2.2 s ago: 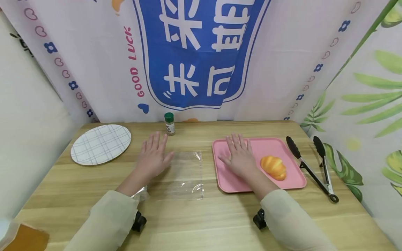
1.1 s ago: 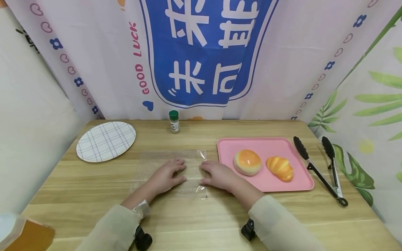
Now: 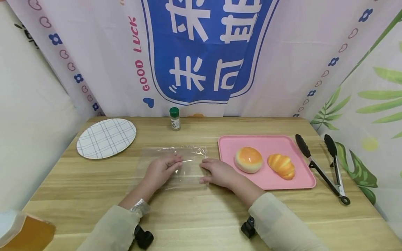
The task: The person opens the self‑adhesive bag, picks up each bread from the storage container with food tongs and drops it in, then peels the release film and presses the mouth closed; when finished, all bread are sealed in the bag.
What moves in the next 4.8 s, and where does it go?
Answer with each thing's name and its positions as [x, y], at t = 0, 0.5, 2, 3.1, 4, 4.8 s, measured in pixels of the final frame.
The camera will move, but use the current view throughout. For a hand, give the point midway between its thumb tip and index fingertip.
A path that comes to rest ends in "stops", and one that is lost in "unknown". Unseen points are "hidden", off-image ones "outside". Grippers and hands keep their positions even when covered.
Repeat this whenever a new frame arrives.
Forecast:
black and steel food tongs: [327, 170] [327, 170] [327, 170] [326, 166] [314, 189] [296, 172]
golden croissant: [281, 166] [281, 166] [281, 166] [281, 166] [281, 166] [260, 150]
right hand: [194, 172] [195, 172] [306, 155] [322, 167] [313, 192] [294, 176]

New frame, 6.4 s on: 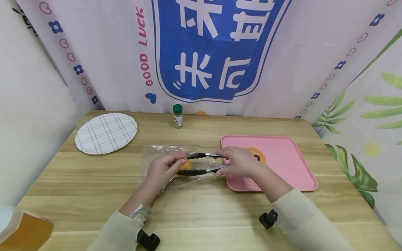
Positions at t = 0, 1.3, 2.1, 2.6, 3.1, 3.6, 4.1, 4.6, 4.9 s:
black and steel food tongs: [210, 163] [203, 165] [203, 166] [208, 166] [204, 166] [199, 167] [197, 167] [208, 167] [224, 164]
golden croissant: [182, 167] [175, 173] [178, 174] [179, 174] [165, 173] [150, 171] stops
right hand: [210, 162] [201, 164] [202, 165] [208, 164] [201, 165] [193, 167] [192, 166] [201, 165] [222, 164]

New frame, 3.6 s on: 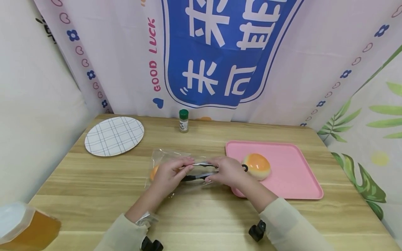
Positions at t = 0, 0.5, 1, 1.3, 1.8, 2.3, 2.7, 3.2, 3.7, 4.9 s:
black and steel food tongs: [203, 171] [202, 171] [213, 171] [229, 169] [279, 173] [291, 182] [291, 181] [286, 177] [264, 175] [234, 175]
round golden bun: [257, 166] [257, 166] [257, 166] [257, 166] [257, 166] [257, 166] [258, 165] [247, 163] [227, 170] [200, 173]
right hand: [198, 171] [197, 170] [206, 168] [227, 169] [275, 174] [291, 184] [289, 183] [282, 178] [264, 176] [232, 175]

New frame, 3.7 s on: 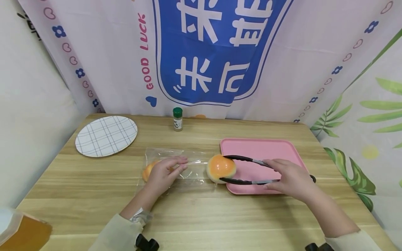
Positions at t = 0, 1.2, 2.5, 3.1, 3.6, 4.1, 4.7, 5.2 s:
black and steel food tongs: [258, 172] [228, 173] [259, 172] [317, 165] [326, 168] [325, 167] [329, 176] [329, 176]
round golden bun: [221, 169] [194, 172] [191, 172] stops
right hand: [258, 173] [227, 173] [256, 172] [311, 166] [322, 169] [324, 167] [252, 166] [200, 183]

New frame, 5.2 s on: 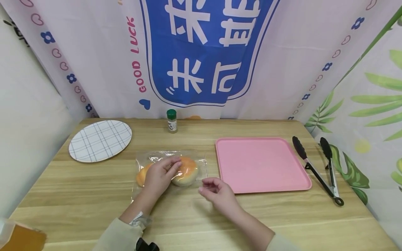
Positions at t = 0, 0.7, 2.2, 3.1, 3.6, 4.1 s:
clear self-adhesive plastic bag: [175, 174] [174, 175] [171, 176] [193, 152] [193, 157] [194, 159]
golden croissant: [144, 176] [142, 180] [158, 187] [188, 172] [191, 180] [192, 181]
round golden bun: [185, 172] [183, 169] [180, 162] [191, 148] [191, 153] [191, 155]
left hand: [176, 162] [173, 159] [167, 144] [165, 142] [166, 148] [167, 151]
right hand: [195, 184] [187, 175] [197, 163] [210, 144] [214, 144] [215, 144]

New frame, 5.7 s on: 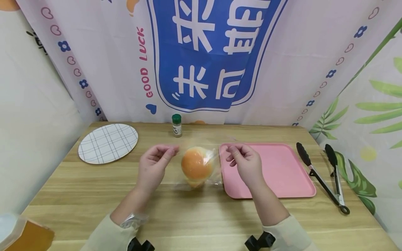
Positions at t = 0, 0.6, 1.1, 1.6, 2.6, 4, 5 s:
clear self-adhesive plastic bag: [198, 161] [197, 162] [197, 163] [198, 165] [198, 174] [197, 176] [195, 170]
round golden bun: [197, 164] [196, 165] [195, 166] [197, 168] [196, 177] [196, 180] [191, 175]
left hand: [168, 150] [165, 147] [166, 142] [166, 144] [178, 147] [178, 148] [170, 142]
right hand: [223, 147] [224, 147] [223, 142] [230, 143] [177, 140] [179, 142] [220, 135]

